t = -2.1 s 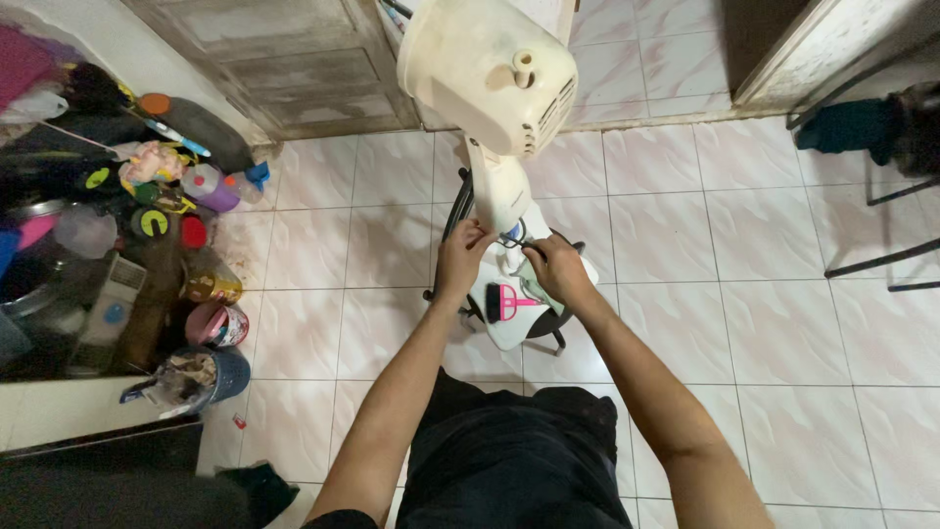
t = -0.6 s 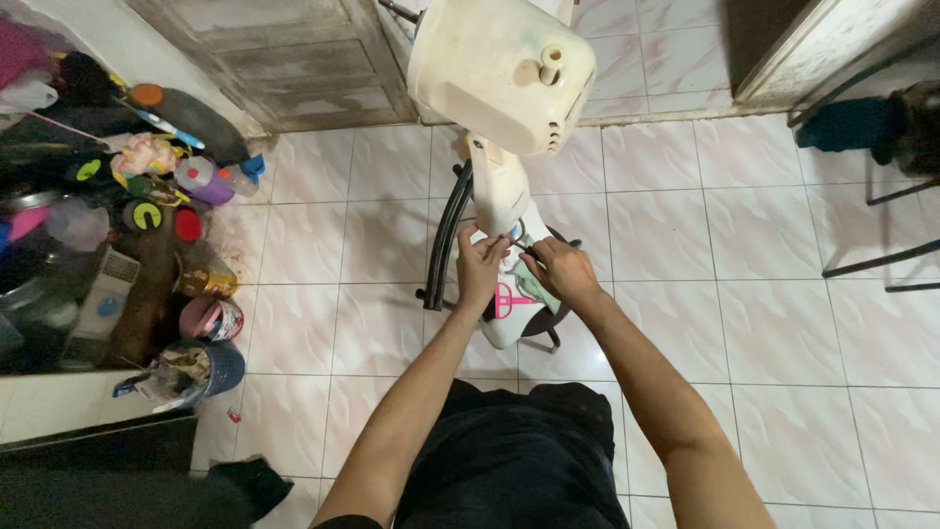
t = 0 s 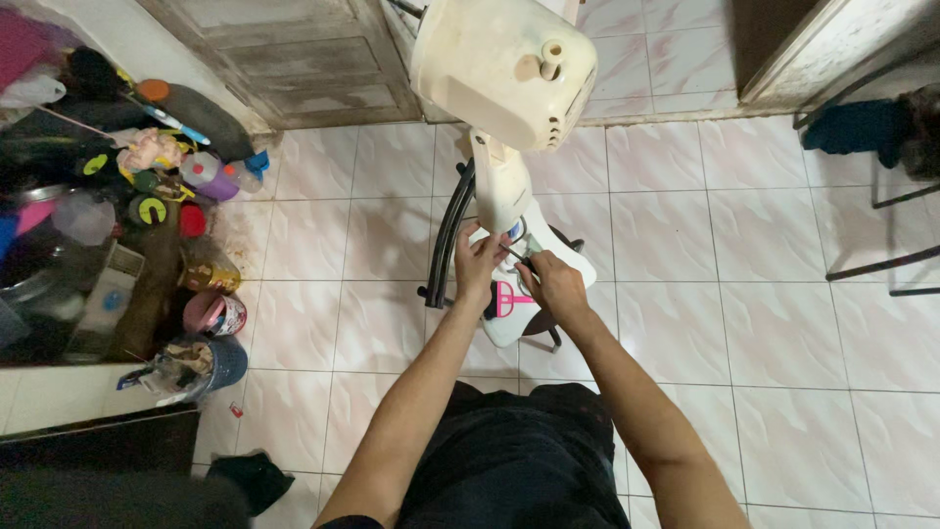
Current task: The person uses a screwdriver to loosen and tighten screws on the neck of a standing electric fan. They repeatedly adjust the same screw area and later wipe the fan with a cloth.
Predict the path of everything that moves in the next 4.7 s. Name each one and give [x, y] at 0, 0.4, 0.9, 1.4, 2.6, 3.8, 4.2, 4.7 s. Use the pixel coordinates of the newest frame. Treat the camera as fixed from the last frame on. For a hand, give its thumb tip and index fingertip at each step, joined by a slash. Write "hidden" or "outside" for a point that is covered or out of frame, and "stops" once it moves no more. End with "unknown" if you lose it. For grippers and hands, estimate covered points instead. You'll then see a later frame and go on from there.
black-handled screwdriver: [526, 263] [530, 269] [581, 266] [659, 306] outside outside outside outside
small metal screw: hidden [501, 244] [497, 243] [585, 259] outside hidden hidden hidden
left hand: [496, 234]/[484, 224] [496, 236]/[481, 223] [499, 248]/[481, 233] [577, 263]/[577, 260] outside outside outside outside/[922, 152]
right hand: [517, 268]/[531, 264] [523, 274]/[534, 272] [582, 268]/[567, 279] [670, 309]/[644, 310] outside outside outside outside

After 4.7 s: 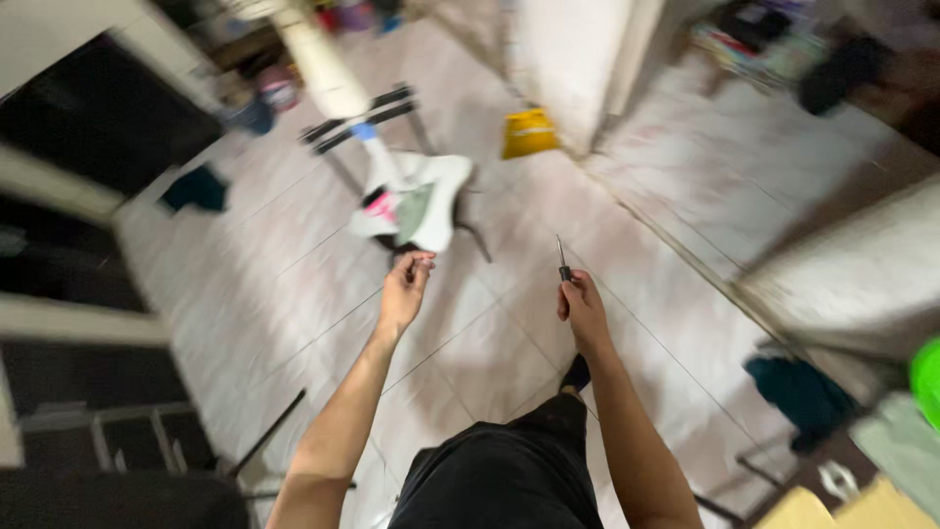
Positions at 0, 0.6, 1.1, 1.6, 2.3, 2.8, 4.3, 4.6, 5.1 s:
black-handled screwdriver: [566, 272] [392, 145] [389, 108] [371, 91] [372, 104] [378, 98] [355, 94] [353, 86] [362, 93]
left hand: [426, 262]/[431, 257] [262, 186]/[280, 189] [311, 76]/[300, 57] [328, 45]/[323, 21] [309, 41]/[313, 17] [314, 34]/[310, 9] [314, 59]/[303, 16] [318, 70]/[317, 37] [314, 70]/[314, 37]
right hand: [568, 282]/[561, 278] [397, 153]/[392, 158] [390, 114]/[395, 117] [369, 101]/[379, 105] [374, 101]/[371, 117] [376, 97]/[383, 115] [356, 92]/[353, 103] [346, 89]/[357, 98] [368, 91]/[366, 106]

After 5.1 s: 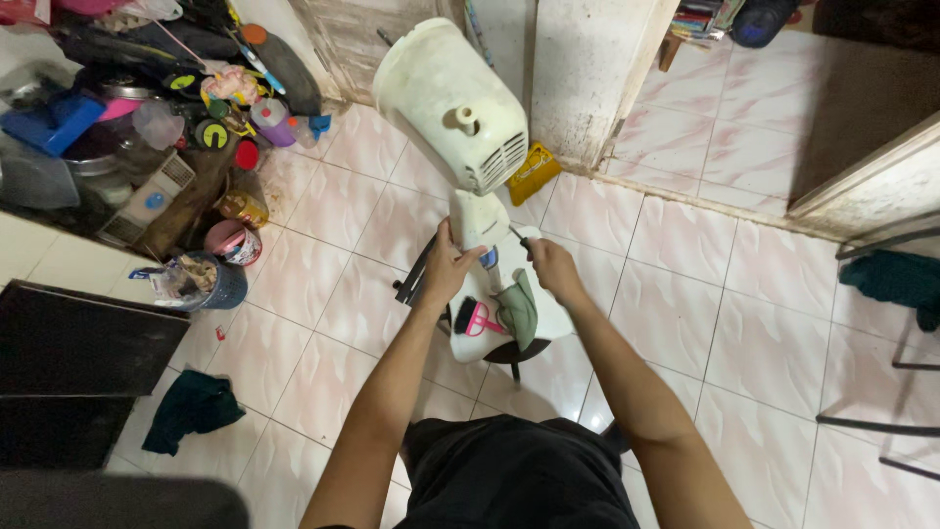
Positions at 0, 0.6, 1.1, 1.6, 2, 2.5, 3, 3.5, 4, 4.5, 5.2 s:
right hand: [536, 237]/[534, 253] [535, 243]/[536, 245] [550, 238]/[546, 235] [531, 251]/[541, 233] [546, 238]/[536, 265] [530, 255]/[543, 257] [537, 247]/[542, 251] [561, 236]/[534, 257] [529, 254]/[541, 246] [536, 240]/[538, 253] [550, 238]/[542, 242]

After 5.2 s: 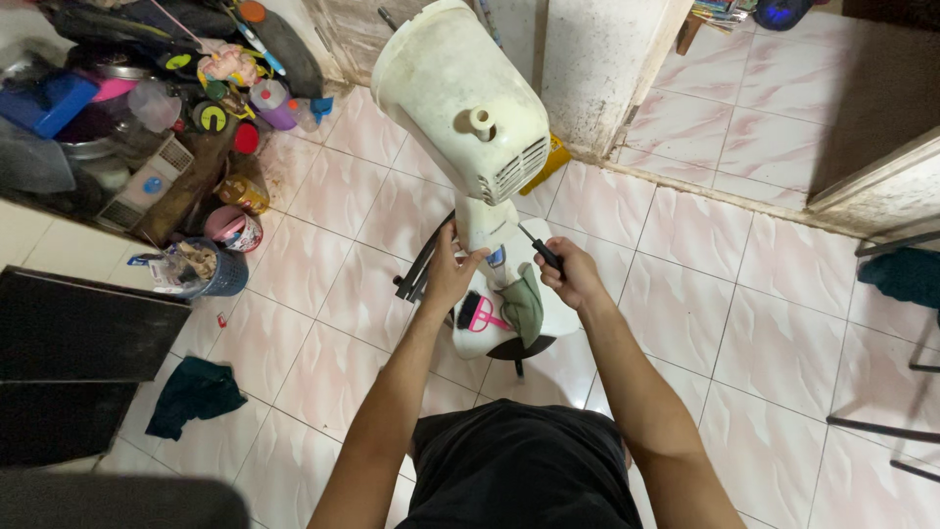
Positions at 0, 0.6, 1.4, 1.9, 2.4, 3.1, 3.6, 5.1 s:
right hand: [555, 239]/[546, 243] [549, 235]/[534, 262] [532, 251]/[544, 257] [537, 234]/[531, 263] [527, 242]/[533, 254] [532, 240]/[534, 263] [531, 251]/[546, 252] [536, 249]/[546, 259]

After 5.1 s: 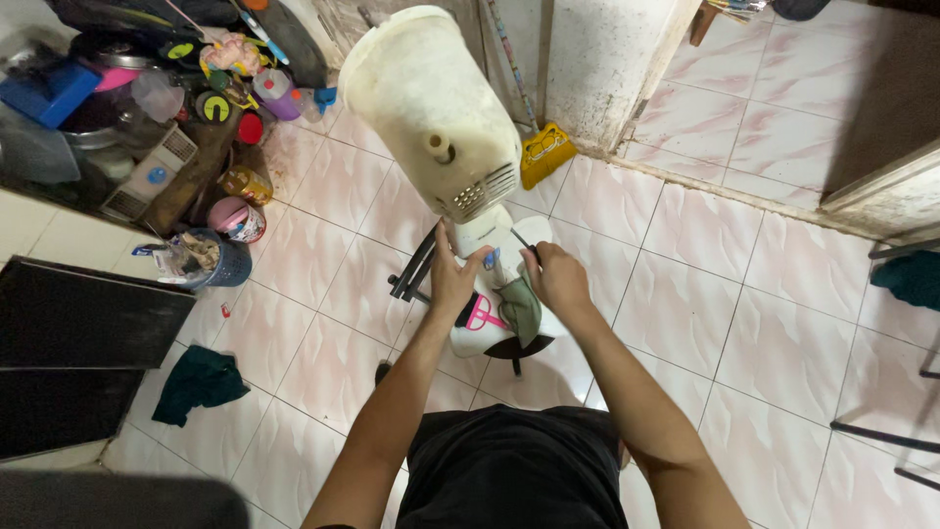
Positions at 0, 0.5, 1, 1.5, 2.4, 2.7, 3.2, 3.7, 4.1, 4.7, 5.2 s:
left hand: [488, 251]/[443, 219] [489, 249]/[447, 213] [490, 248]/[444, 213] [492, 250]/[448, 213] [488, 248]/[446, 211] [490, 248]/[446, 209] [489, 251]/[447, 210] [487, 252]/[444, 212] [486, 247]/[444, 206] [504, 243]/[512, 240] [514, 237]/[511, 228]

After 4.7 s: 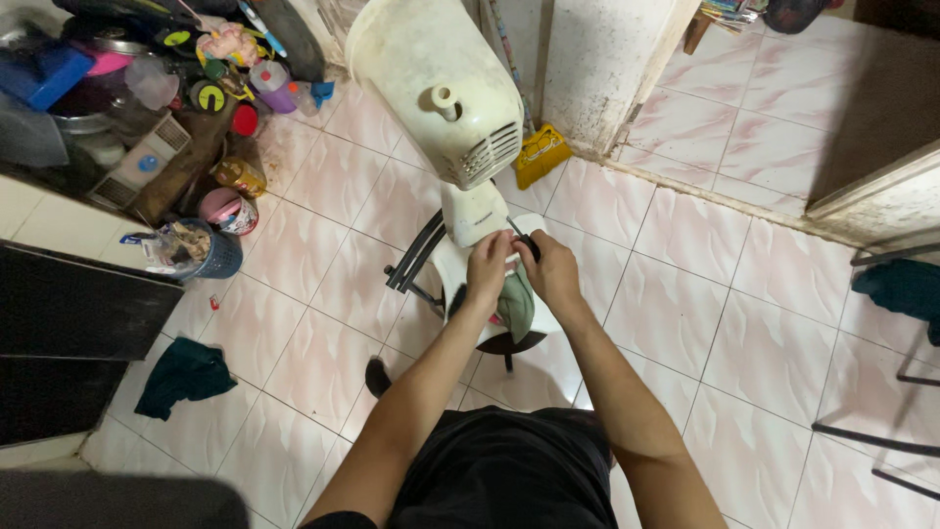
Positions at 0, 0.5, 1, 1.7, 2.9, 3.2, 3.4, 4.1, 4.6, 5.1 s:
left hand: [504, 236]/[512, 235] [514, 231]/[512, 223] [484, 245]/[469, 257] [482, 241]/[444, 207] stops
right hand: [518, 244]/[530, 247] [519, 248]/[529, 243] [532, 237]/[537, 246] [523, 241]/[518, 259] [530, 257]/[525, 264] [530, 257]/[536, 261] [541, 253]/[528, 262] [535, 250]/[527, 264] [525, 258]/[534, 257] [524, 259]/[535, 252]

